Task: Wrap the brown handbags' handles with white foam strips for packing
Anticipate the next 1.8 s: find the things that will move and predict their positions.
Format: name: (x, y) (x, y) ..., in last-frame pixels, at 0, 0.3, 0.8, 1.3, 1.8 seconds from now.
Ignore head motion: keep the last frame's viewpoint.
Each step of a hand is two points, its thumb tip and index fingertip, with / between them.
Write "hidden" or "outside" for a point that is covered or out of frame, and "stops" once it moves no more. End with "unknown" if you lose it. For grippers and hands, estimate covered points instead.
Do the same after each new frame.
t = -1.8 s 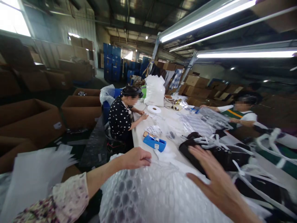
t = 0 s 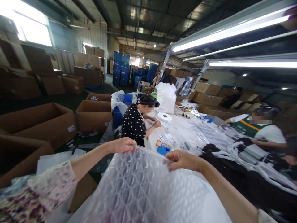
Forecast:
clear bubble wrap sheet: (146, 189) (126, 186) (134, 183) (135, 177) (119, 195)
left hand: (137, 151)/(132, 153) (124, 141)/(116, 142) (115, 143)/(108, 145) (114, 143)/(108, 146) (134, 163)/(131, 163)
right hand: (168, 171)/(165, 168) (171, 182)/(170, 175) (170, 163)/(174, 164) (178, 161)/(181, 166) (141, 165)/(145, 166)

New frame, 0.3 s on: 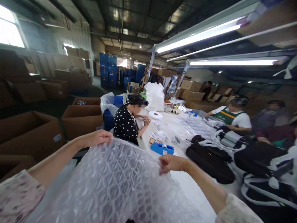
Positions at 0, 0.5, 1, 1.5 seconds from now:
clear bubble wrap sheet: (121, 186) (128, 181) (129, 176) (114, 195)
left hand: (116, 142)/(108, 145) (106, 145)/(100, 149) (106, 146)/(100, 150) (126, 162)/(124, 163)
right hand: (163, 174)/(162, 169) (161, 157)/(165, 158) (169, 155)/(171, 158) (134, 163)/(138, 164)

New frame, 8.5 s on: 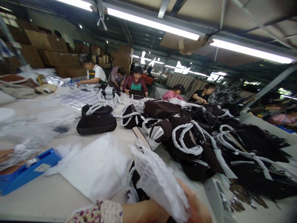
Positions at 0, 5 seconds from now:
clear bubble wrap sheet: (159, 181) (157, 196)
right hand: (184, 200)/(180, 181) (163, 220)/(160, 203)

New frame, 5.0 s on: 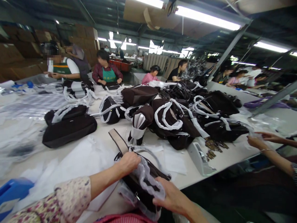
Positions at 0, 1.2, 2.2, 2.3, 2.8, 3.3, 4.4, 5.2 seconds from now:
clear bubble wrap sheet: (148, 185) (152, 178) (152, 178) (152, 178) (152, 178) (152, 178) (137, 177) (134, 172)
dark brown handbag with beige-lined tab: (142, 183) (146, 189) (146, 181) (146, 181) (140, 185) (140, 185) (141, 183) (135, 184)
white foam-wrapped strap bundle: hidden hidden hidden (141, 194) (140, 177) (142, 180) hidden hidden
left hand: (137, 167)/(137, 165) (134, 167)/(137, 166) (138, 174)/(140, 176) (136, 177)/(141, 176) (131, 185)/(144, 166) (138, 177)/(143, 176) (128, 179)/(124, 182) (125, 177)/(122, 179)
right hand: (157, 201)/(153, 186) (142, 220)/(141, 209) unknown

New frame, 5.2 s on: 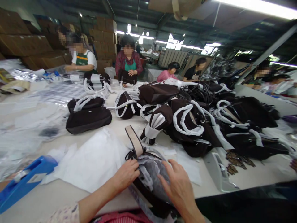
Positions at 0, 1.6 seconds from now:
left hand: (140, 175)/(136, 176) (137, 202)/(141, 192)
right hand: (160, 177)/(159, 165) (145, 206)/(138, 200)

